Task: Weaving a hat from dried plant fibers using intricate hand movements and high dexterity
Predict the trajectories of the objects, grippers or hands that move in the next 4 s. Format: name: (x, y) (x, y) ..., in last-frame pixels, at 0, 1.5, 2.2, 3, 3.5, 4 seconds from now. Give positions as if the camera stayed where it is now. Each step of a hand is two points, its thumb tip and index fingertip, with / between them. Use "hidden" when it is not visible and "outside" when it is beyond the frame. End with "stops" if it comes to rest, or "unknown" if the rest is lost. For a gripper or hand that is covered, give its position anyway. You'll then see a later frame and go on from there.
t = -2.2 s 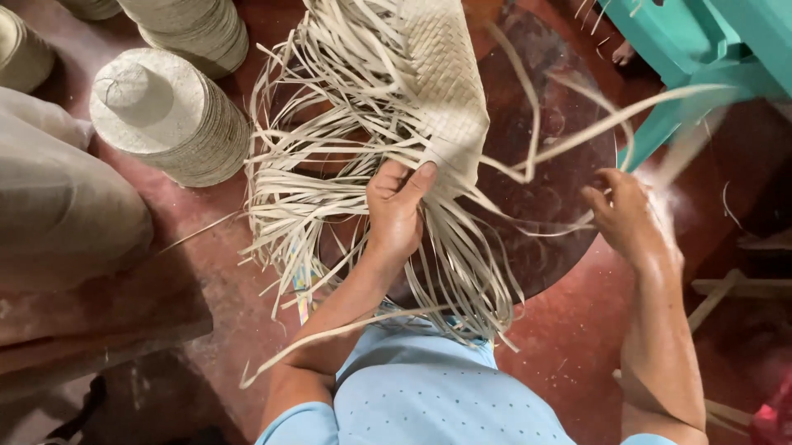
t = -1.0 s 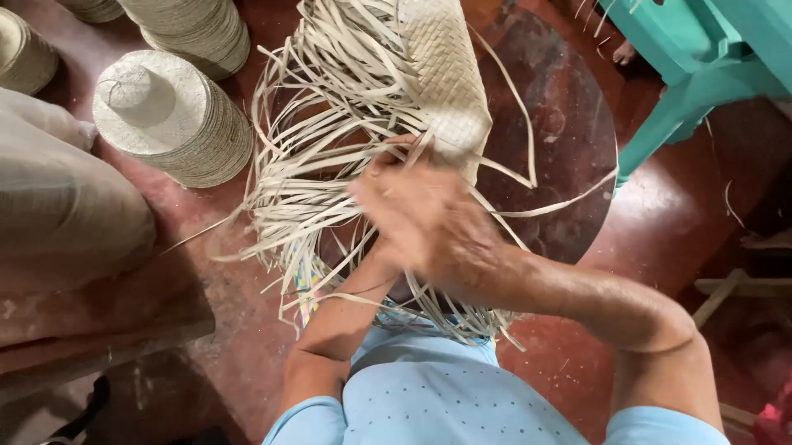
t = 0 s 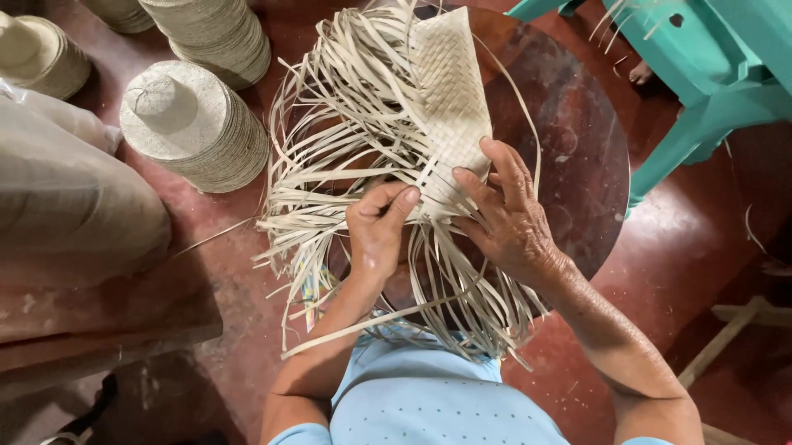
left hand: (418, 190)/(419, 191) (427, 182)/(427, 188) (434, 178)/(432, 174) (442, 189)/(446, 186) (435, 181)/(438, 200) (436, 174)/(447, 184)
right hand: (455, 213)/(456, 172) (412, 170)/(408, 170) (441, 240)/(455, 242) (439, 178)/(424, 201) (429, 167)/(441, 166) (459, 206)/(477, 201)

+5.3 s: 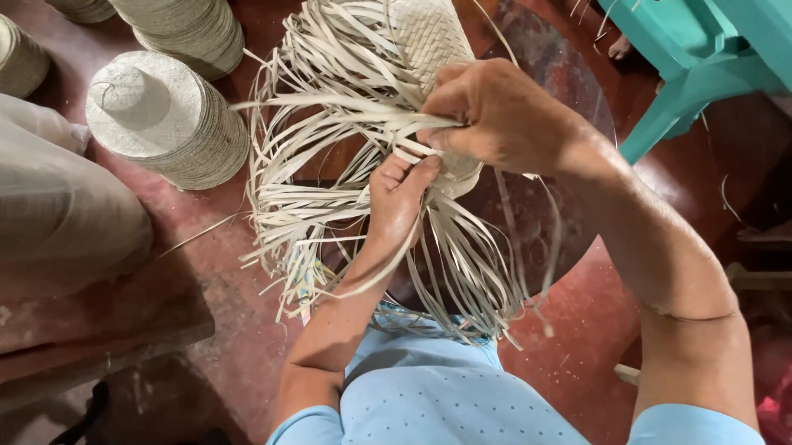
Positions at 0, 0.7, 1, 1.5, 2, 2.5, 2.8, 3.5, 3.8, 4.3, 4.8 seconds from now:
left hand: (433, 161)/(437, 146) (428, 160)/(428, 171) (420, 158)/(428, 169) (433, 149)/(440, 154) (454, 157)/(447, 162) (434, 151)/(432, 140) (433, 156)/(436, 166) (440, 155)/(431, 181) (428, 154)/(434, 154) (388, 151)/(420, 146) (429, 154)/(417, 156)
right hand: (420, 141)/(444, 142) (413, 144)/(429, 135) (444, 185)/(465, 173) (481, 173)/(515, 172) (443, 157)/(453, 175) (448, 131)/(464, 146) (428, 143)/(440, 144) (422, 135)/(457, 129) (457, 188)/(479, 185) (430, 255)/(415, 203) (581, 147)/(645, 91)

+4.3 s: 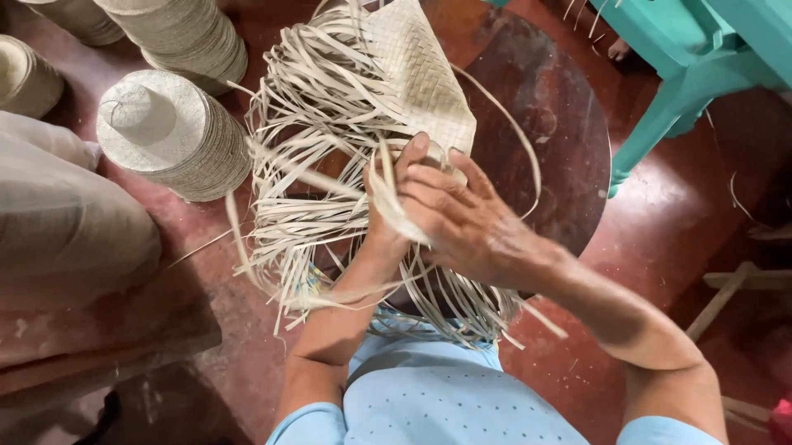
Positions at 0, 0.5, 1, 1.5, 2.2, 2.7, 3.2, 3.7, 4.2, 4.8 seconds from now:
partly woven straw hat with loose fibers: (408, 133) (404, 136) (402, 139) (398, 140) (388, 146) (400, 140) (396, 140) (383, 141) stops
left hand: (376, 157)/(407, 150) (417, 158)/(404, 160) (424, 163)/(422, 178) (353, 145)/(356, 151) (386, 184)/(385, 179) (408, 190)/(418, 199) (413, 163)/(399, 143) (411, 159)/(394, 157) (370, 154)/(380, 176) (373, 164)/(382, 187)
right hand: (420, 257)/(401, 206) (563, 146)/(623, 89) (435, 225)/(457, 166) (472, 226)/(475, 221) (456, 216)/(463, 217) (533, 147)/(531, 139) (456, 199)/(460, 172) (411, 148)/(392, 151) (409, 165)/(401, 137) (389, 279)/(416, 277)

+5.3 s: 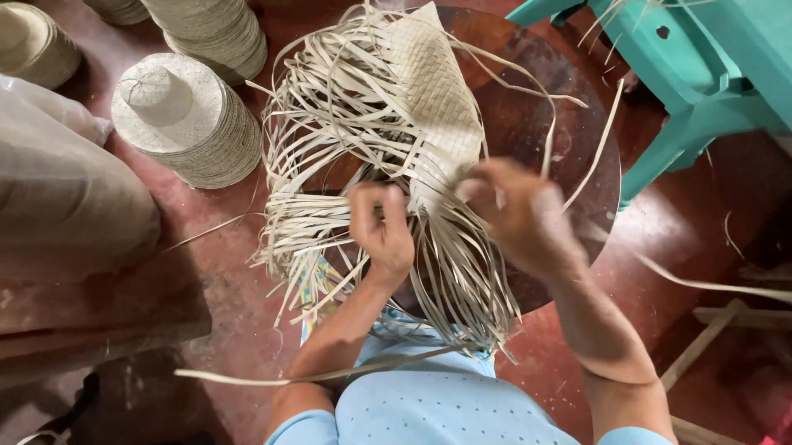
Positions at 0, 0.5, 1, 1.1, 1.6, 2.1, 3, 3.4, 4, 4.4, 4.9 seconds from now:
partly woven straw hat with loose fibers: (417, 138) (407, 141) (401, 143) (398, 146) (395, 145) (393, 141) (403, 141) (409, 138) (410, 139) (408, 138) (402, 141)
left hand: (392, 186)/(397, 201) (409, 189)/(401, 194) (400, 197)/(401, 193) (402, 197)/(401, 198) (396, 189)/(406, 191) (397, 184)/(406, 185) (409, 179)/(416, 178) (412, 174)/(412, 175) (416, 179)/(414, 166) (419, 182)/(422, 171) (409, 186)/(416, 188)
right hand: (465, 182)/(473, 178) (430, 190)/(453, 225) (421, 189)/(436, 229) (419, 191)/(434, 231) (406, 169)/(402, 173) (393, 167)/(402, 176) (415, 209)/(432, 205) (438, 190)/(450, 179) (444, 192)/(442, 190) (453, 199)/(454, 202) (425, 179)/(411, 190)

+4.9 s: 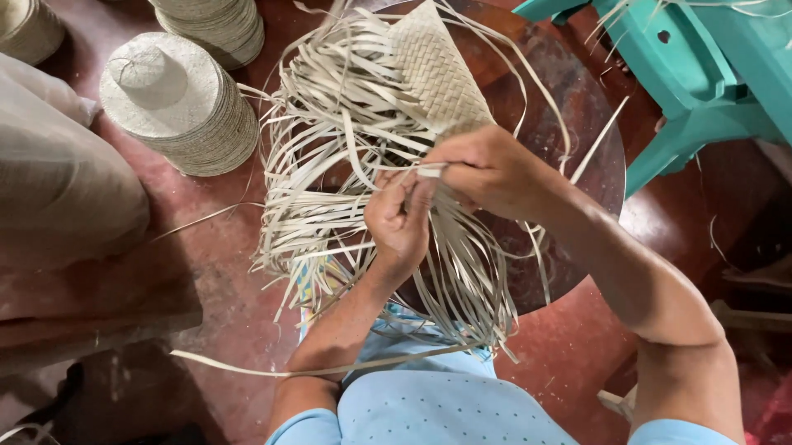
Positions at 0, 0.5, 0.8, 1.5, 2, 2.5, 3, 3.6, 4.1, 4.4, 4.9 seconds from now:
partly woven straw hat with loose fibers: (418, 136) (410, 135) (408, 133) (415, 136) (414, 137) (415, 134) (411, 133) (402, 134) (415, 134) stops
left hand: (422, 182)/(429, 184) (411, 172)/(407, 203) (395, 169)/(411, 185) (423, 166)/(429, 175) (431, 174)/(439, 185) (425, 162)/(438, 176) (424, 164)/(429, 179) (410, 166)/(413, 192) (427, 169)/(432, 176) (435, 159)/(442, 160) (437, 160)/(441, 165)
right hand: (443, 176)/(427, 188) (410, 147)/(429, 158) (419, 184)/(434, 180) (461, 192)/(468, 178) (456, 190)/(464, 176) (445, 185)/(454, 188) (404, 181)/(403, 207) (387, 139)/(415, 135) (453, 199)/(470, 191) (465, 177)/(471, 168) (461, 169)/(470, 188)

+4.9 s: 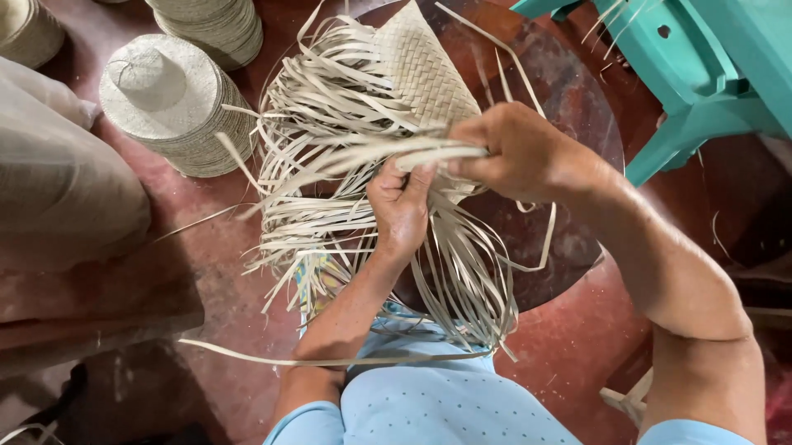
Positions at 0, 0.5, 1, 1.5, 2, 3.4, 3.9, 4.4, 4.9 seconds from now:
partly woven straw hat with loose fibers: (412, 133) (407, 135) (408, 134) (413, 137) (419, 133) (393, 143) (389, 138) (430, 154) (439, 156)
left hand: (433, 158)/(437, 163) (422, 159)/(429, 180) (421, 158)/(416, 195) (436, 162)/(442, 156) (431, 145)/(429, 158) (194, 116)/(209, 126) (243, 197)/(219, 197) (331, 254)/(337, 279) (334, 107)/(305, 104)
right hand: (457, 167)/(466, 186) (415, 139)/(411, 141) (400, 138)/(426, 123) (451, 188)/(472, 171) (622, 166)/(729, 94) (464, 208)/(464, 199) (437, 236)/(496, 144) (485, 235)/(525, 175) (500, 274)/(497, 218)

